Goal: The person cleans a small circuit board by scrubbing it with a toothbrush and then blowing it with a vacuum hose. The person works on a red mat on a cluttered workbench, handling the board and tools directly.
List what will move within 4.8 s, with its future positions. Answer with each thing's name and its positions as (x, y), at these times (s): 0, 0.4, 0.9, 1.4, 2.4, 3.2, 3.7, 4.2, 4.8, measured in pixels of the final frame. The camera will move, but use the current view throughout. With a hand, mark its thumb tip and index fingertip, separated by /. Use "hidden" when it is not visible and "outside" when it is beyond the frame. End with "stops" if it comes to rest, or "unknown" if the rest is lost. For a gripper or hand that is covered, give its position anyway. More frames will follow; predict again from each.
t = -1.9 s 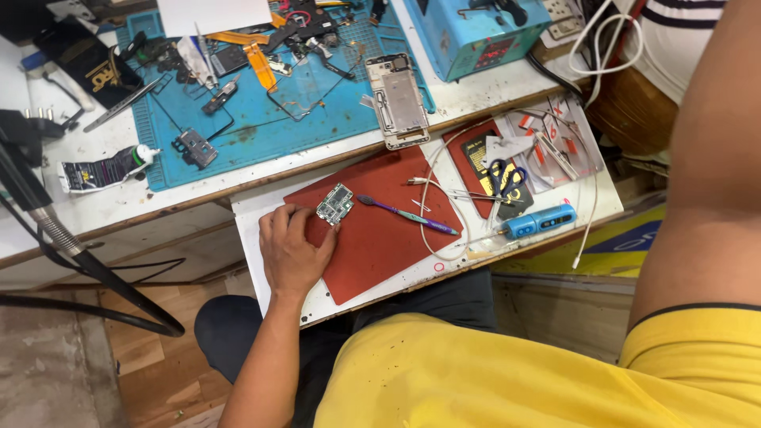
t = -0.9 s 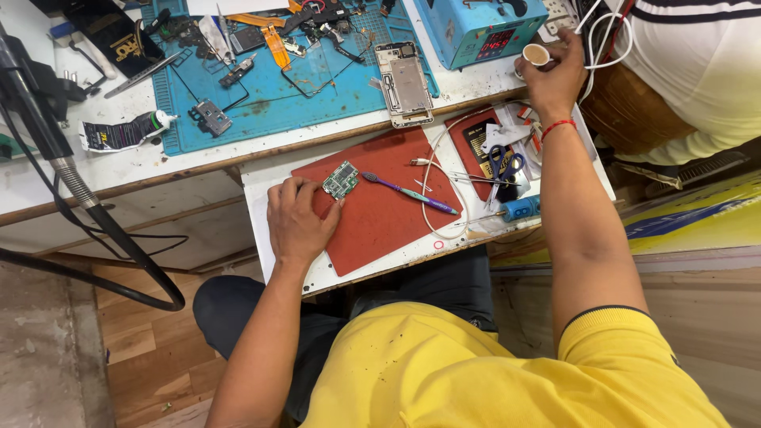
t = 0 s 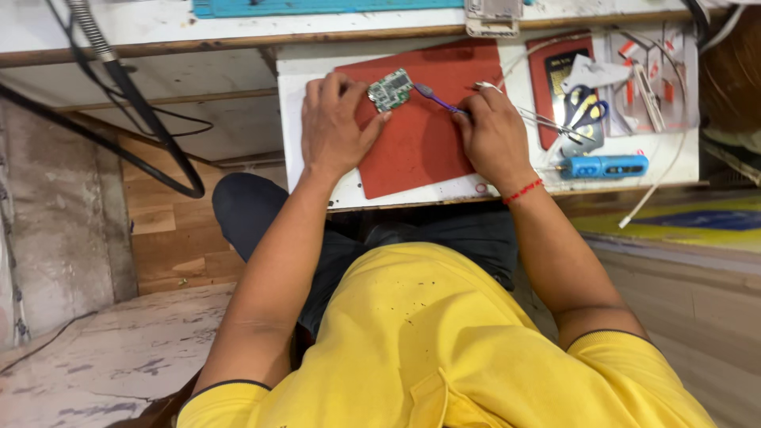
purple and teal toothbrush: (454, 111) (434, 110) (422, 113) (424, 80) (410, 93) (399, 99) (393, 96) (413, 68) (401, 77)
right hand: (454, 111)/(457, 102) (434, 115)/(434, 99) (434, 127)/(409, 99) (438, 106)/(413, 79) (439, 123)/(411, 93) (437, 117)/(405, 85) (432, 118)/(397, 85) (440, 110)/(404, 84) (431, 113)/(394, 88)

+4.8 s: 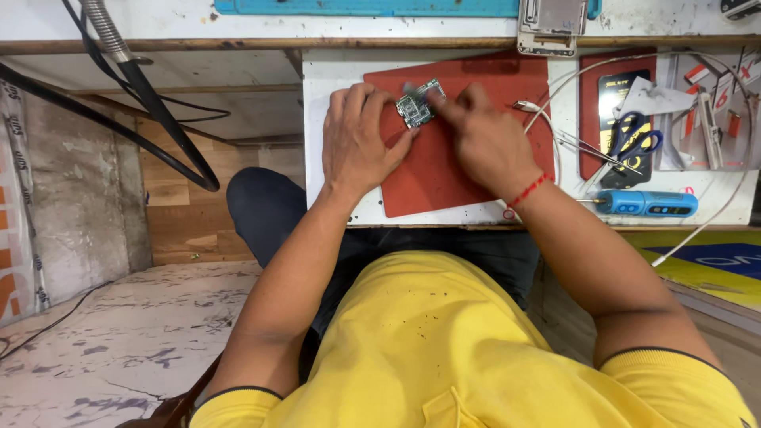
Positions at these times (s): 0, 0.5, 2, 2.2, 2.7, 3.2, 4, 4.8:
purple and teal toothbrush: (433, 102) (451, 103) (426, 126) (420, 130) (424, 124) (436, 111) (433, 122) (440, 109)
right hand: (461, 139)/(423, 108) (476, 132)/(446, 99) (464, 149)/(432, 117) (460, 152)/(428, 119) (462, 147)/(429, 116) (463, 145)/(429, 113) (467, 145)/(436, 111) (465, 141)/(436, 112)

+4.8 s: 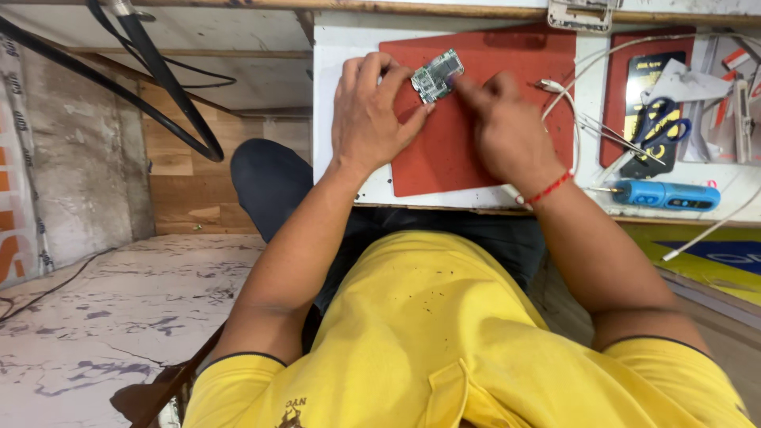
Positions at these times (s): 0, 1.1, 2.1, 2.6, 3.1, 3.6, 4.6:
small green circuit board: (438, 76) (437, 90) (430, 99) stops
purple and teal toothbrush: (459, 83) (452, 100) (443, 117) (434, 113) (448, 100) (462, 84) (439, 116)
left hand: (427, 110)/(409, 76) (422, 114)/(412, 75) (426, 130)/(405, 95) (425, 130)/(406, 94) (425, 130)/(404, 95) (424, 130)/(402, 95) (422, 129)/(408, 91)
right hand: (483, 119)/(455, 87) (479, 140)/(452, 102) (472, 138)/(443, 97) (469, 135)/(437, 98) (471, 129)/(442, 93) (474, 121)/(445, 83) (470, 141)/(441, 101)

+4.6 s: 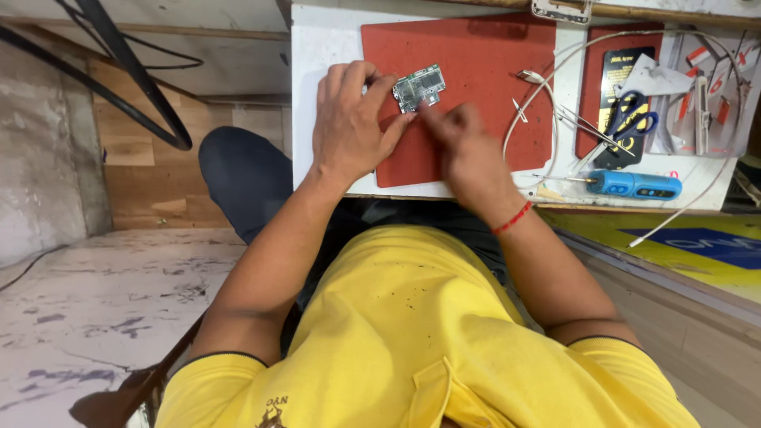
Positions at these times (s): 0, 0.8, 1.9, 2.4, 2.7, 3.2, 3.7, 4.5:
purple and teal toothbrush: (426, 108) (433, 83) (443, 104) (455, 90) (438, 99) (448, 117) (407, 146) (399, 110)
left hand: (409, 121)/(396, 81) (405, 115)/(396, 65) (412, 121)/(404, 67) (414, 119)/(403, 68) (412, 118)/(403, 69) (420, 139)/(409, 111) (397, 149)/(406, 165) (394, 147)/(397, 123)
right hand: (457, 134)/(429, 93) (463, 110)/(427, 87) (463, 138)/(436, 97) (466, 132)/(444, 84) (450, 127)/(434, 85) (445, 133)/(439, 89) (436, 151)/(443, 104) (422, 110)/(433, 62)

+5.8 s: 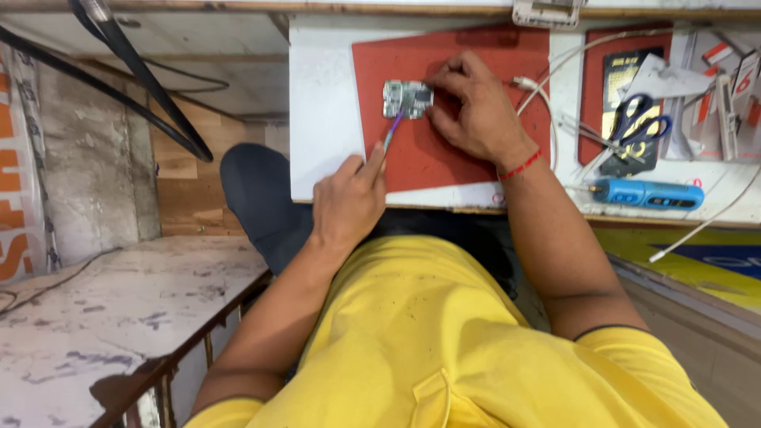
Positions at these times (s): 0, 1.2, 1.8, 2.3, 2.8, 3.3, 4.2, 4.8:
purple and teal toothbrush: (385, 143) (374, 142) (363, 140) (370, 140) (446, 112) (404, 119) (400, 117) (430, 84)
left hand: (383, 167)/(383, 144) (366, 169)/(373, 142) (361, 169)/(369, 145) (365, 161)/(375, 147) (398, 149)/(391, 121) (394, 123)/(379, 58) (397, 129)/(374, 65) (396, 127)/(378, 74)
right hand: (428, 107)/(425, 78) (426, 108)/(422, 78) (425, 109)/(421, 79) (415, 134)/(412, 107) (444, 118)/(435, 80) (438, 136)/(408, 98) (448, 135)/(410, 97) (447, 128)/(414, 90)

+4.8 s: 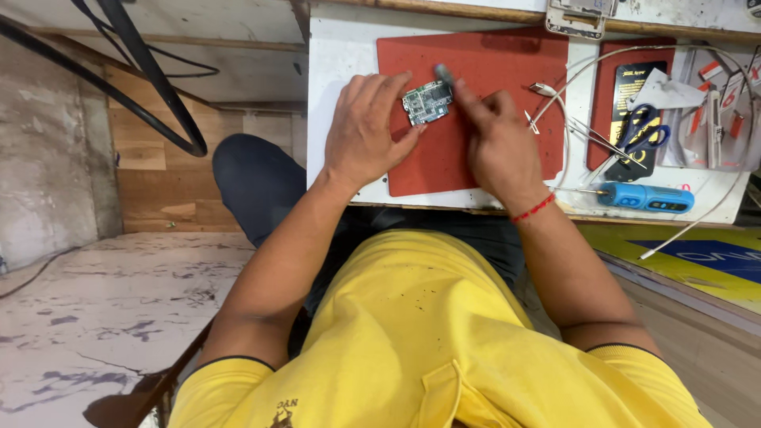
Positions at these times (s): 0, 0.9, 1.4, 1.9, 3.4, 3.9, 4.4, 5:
purple and teal toothbrush: (459, 89) (448, 85) (441, 107) (435, 118) (460, 89) (465, 86) (441, 102) (457, 105)

